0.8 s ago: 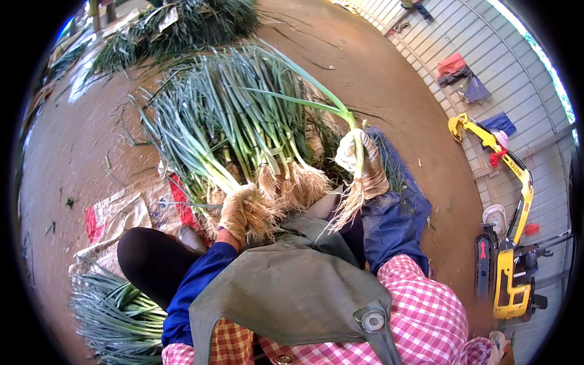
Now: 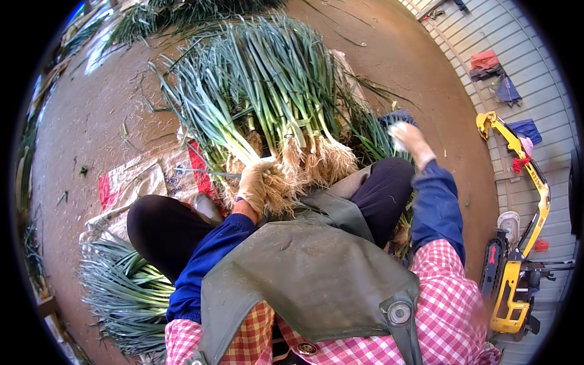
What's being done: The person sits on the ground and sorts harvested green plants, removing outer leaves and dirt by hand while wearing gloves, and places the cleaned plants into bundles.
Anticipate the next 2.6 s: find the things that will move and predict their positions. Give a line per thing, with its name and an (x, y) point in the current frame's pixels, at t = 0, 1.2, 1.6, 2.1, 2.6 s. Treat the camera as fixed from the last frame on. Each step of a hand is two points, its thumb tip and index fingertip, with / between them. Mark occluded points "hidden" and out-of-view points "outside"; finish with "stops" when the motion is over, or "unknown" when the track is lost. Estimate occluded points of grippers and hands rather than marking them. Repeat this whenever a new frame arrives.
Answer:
single green onion with roots: hidden (274, 99) (265, 110) (260, 111) hidden
right hand: (395, 133)/(398, 138) (283, 110)/(279, 114) (268, 126)/(266, 132) (315, 82)/(311, 88) (237, 134)/(253, 135)

